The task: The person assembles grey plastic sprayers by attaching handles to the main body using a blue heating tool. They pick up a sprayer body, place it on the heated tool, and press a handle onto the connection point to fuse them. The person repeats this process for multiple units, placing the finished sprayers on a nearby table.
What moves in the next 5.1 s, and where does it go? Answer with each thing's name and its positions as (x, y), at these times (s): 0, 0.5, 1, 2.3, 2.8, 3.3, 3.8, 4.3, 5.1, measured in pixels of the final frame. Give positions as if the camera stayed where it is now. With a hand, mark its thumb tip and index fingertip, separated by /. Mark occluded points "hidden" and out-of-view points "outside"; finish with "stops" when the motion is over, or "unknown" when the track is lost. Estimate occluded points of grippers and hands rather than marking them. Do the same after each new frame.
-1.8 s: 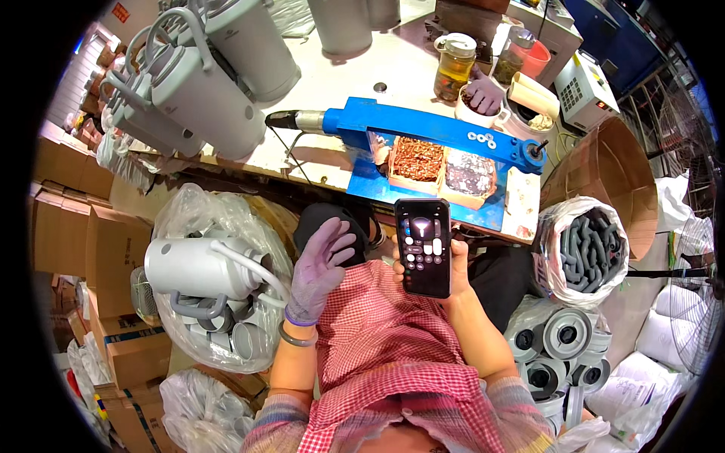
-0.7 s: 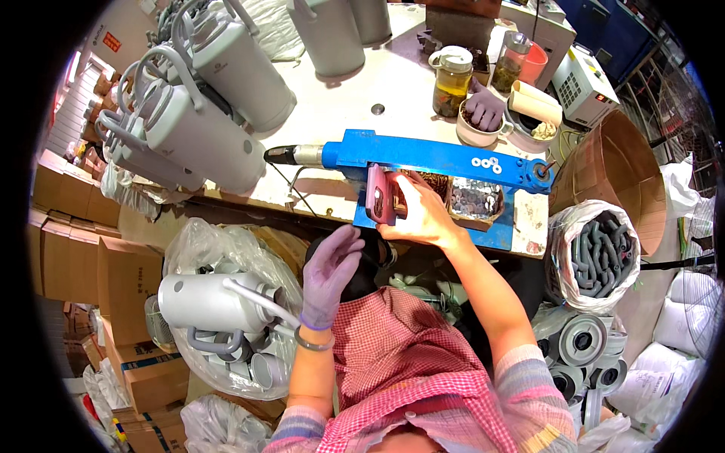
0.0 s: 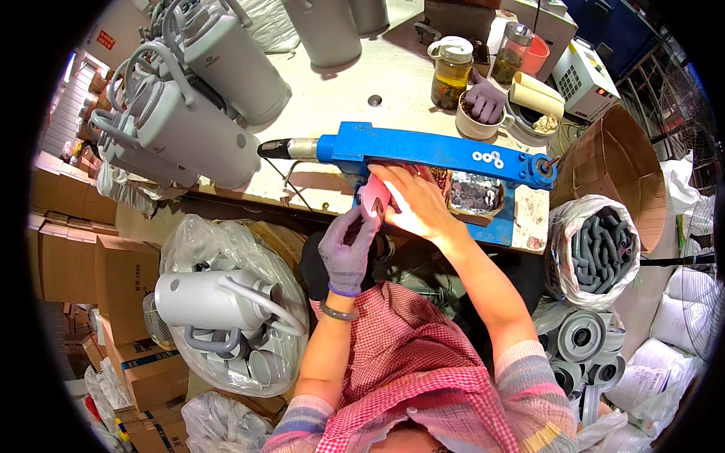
smartphone in pink case: (375, 195) (381, 175) (383, 180) (385, 179) (388, 177) stops
grey plastic body with loop handle: (325, 28) (325, 28) (325, 28) (325, 28) (325, 28) (325, 28) (325, 28) (325, 28) (408, 120)
left hand: (374, 221)/(363, 208) (382, 196)/(375, 189) (369, 199)/(363, 192) (377, 181)/(367, 180) (383, 184)/(377, 181) (248, 315)/(234, 305) (431, 321)/(441, 286) (320, 18)/(287, 8) (560, 333)/(584, 332)
right hand: (391, 209)/(375, 168) (411, 279)/(409, 257) (420, 291)/(419, 271) (434, 210)/(437, 204) (436, 213)/(437, 199) (453, 294)/(444, 279) (591, 344)/(609, 338) (562, 363)/(578, 358) (573, 309)/(667, 178)

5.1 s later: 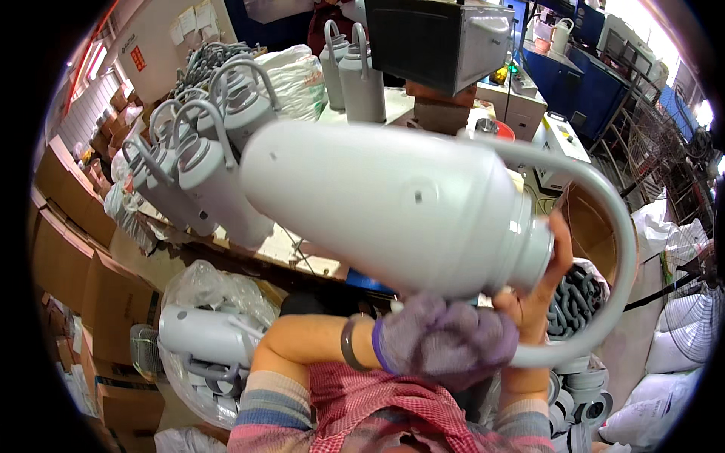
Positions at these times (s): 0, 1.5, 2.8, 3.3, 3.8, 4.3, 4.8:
grey plastic body with loop handle: (391, 210) (561, 329) (542, 327) (544, 319) (548, 299) (489, 259) (421, 267)
left hand: (480, 323)/(489, 314) (464, 245)/(465, 234) (432, 246)/(433, 235) (489, 240)/(498, 227) (478, 244)/(496, 231) (433, 249)/(434, 243) (353, 251)/(346, 251)
right hand: (483, 305)/(551, 220) (585, 372)/(576, 359) (594, 367)/(587, 354) (596, 365)/(593, 352) (611, 335)/(606, 320) (581, 268)/(578, 256) (529, 258)/(523, 242)

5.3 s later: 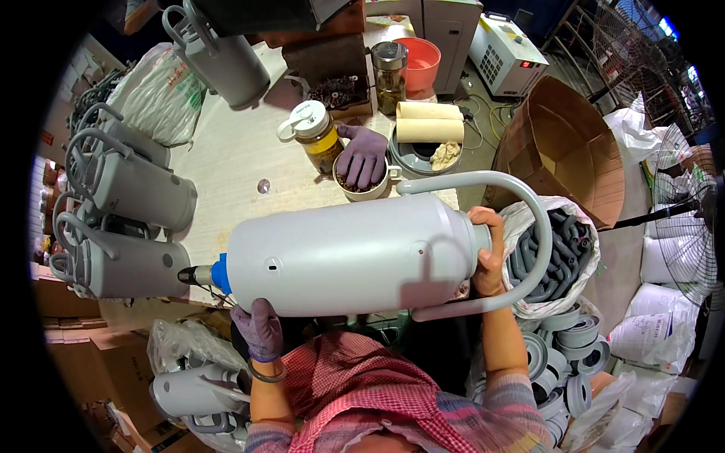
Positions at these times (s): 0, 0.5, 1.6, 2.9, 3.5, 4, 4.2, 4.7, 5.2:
grey plastic body with loop handle: (356, 256) (353, 254) (339, 237) (345, 243) (346, 262) (342, 260) (338, 260) (335, 260) (331, 261)
dark grey curved handle: hidden hidden (566, 295) (601, 307) (339, 162) (319, 179) (317, 195) (317, 185) (321, 196)
left hand: (257, 297)/(255, 297) (253, 290)/(251, 281) (244, 272)/(240, 254) (262, 278)/(256, 264) (282, 286)/(280, 275) (286, 288)/(283, 274) (286, 287)/(284, 275) (288, 288)/(284, 275) (293, 291)/(284, 278)
right hand: (482, 253)/(473, 219) (557, 296)/(557, 299) (577, 276)/(567, 279) (602, 319)/(603, 300) (374, 186)/(378, 198) (339, 203)/(364, 213) (335, 218)/(363, 225) (338, 203)/(365, 218) (340, 216)/(359, 217)

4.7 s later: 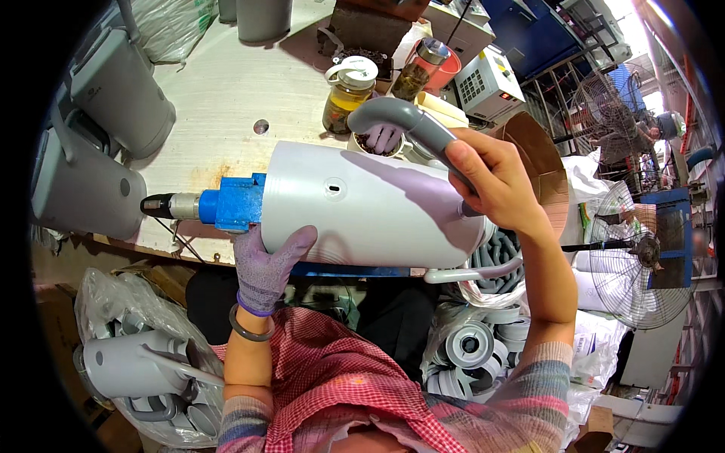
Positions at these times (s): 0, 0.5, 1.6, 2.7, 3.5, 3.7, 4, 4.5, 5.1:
smartphone in pink case: hidden hidden (263, 236) (270, 256) (341, 229) (349, 218) (355, 223) (347, 226) (365, 209)
grey plastic body with loop handle: (372, 207) (367, 207) (393, 225) (454, 225) (453, 237) (456, 235) (459, 234) (456, 242) (464, 237)
dark grey curved handle: (417, 125) (404, 137) (442, 138) (521, 176) (514, 183) (508, 182) (511, 180) (504, 178) (500, 175)
left hand: (312, 230)/(298, 217) (312, 235)/(301, 219) (249, 259)/(238, 232) (280, 278)/(270, 274) (340, 254)/(343, 247) (348, 238)/(349, 242) (354, 234)/(340, 244) (342, 243)/(333, 247) (310, 228)/(303, 224)
right hand: (450, 144)/(442, 167) (435, 157)/(426, 167) (452, 166)/(456, 152) (530, 199)/(526, 186) (522, 207)/(522, 191) (517, 204)/(517, 188) (518, 201)/(519, 182) (516, 200)/(519, 180) (501, 201)/(506, 177)

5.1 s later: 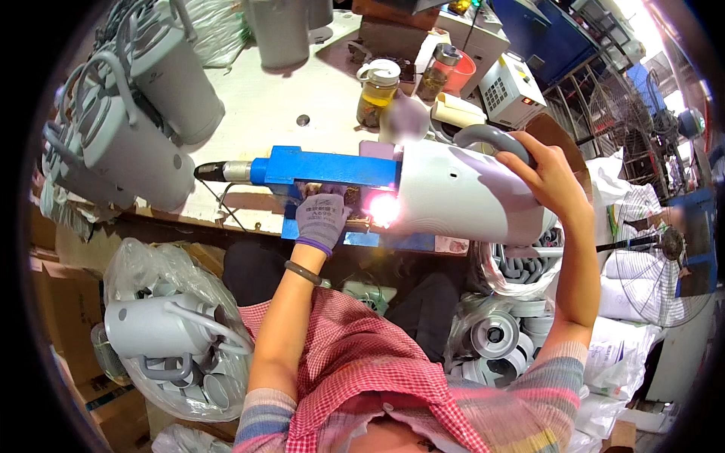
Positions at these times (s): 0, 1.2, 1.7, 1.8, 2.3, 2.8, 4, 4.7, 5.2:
grey plastic body with loop handle: (473, 195) (501, 210) (515, 220) (515, 219) (514, 221) (506, 224) (504, 188) (485, 177) (480, 188)
dark grey curved handle: (498, 138) (540, 174) (545, 196) (544, 194) (542, 197) (539, 197) (525, 153) (510, 144) (497, 166)
left hand: (341, 206)/(335, 204) (415, 180)/(419, 167) (451, 176)/(456, 166) (449, 175)/(455, 166) (446, 184)/(452, 175) (377, 189)/(395, 171) (422, 167)/(422, 151) (437, 180)/(430, 185) (433, 181)/(425, 185)
right hand: (501, 157)/(506, 142) (543, 191)/(543, 179) (547, 211)/(548, 198) (547, 210)/(547, 197) (544, 212)/(545, 196) (543, 213)/(545, 198) (529, 165)/(530, 159) (516, 156)/(520, 143) (500, 155)/(505, 171)

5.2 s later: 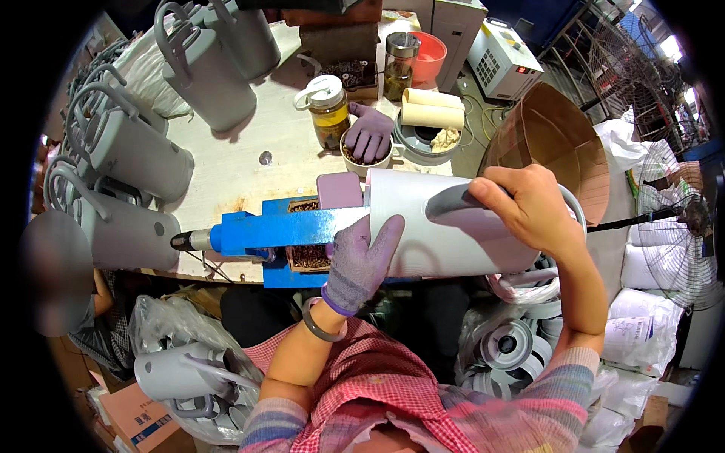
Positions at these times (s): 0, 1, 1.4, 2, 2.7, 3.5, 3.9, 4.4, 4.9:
grey plastic body with loop handle: (453, 224) (444, 222) (456, 222) (567, 380) (369, 329) (305, 335) (328, 343) (306, 384) (208, 396)
dark grey curved handle: (470, 196) (467, 200) (465, 191) (616, 317) (317, 246) (243, 272) (285, 269) (236, 309) (186, 371)
round grey base cap: (506, 343) (506, 343) (506, 343) (506, 343) (506, 343) (509, 334) (491, 331) (424, 371) (266, 331)
left hand: (395, 222)/(393, 222) (408, 222)/(414, 216) (412, 218)/(417, 215) (431, 330)/(444, 335) (280, 339)/(278, 316) (232, 370)/(224, 353) (245, 361)/(236, 343) (217, 384)/(205, 360) (168, 451)/(151, 435)
right hand: (469, 186)/(485, 195) (465, 195)/(492, 201) (459, 184)/(485, 184) (579, 313)/(577, 312) (516, 353)/(537, 345) (495, 356)/(507, 337) (479, 372)/(498, 344) (399, 421)/(412, 377) (296, 300)/(277, 296)

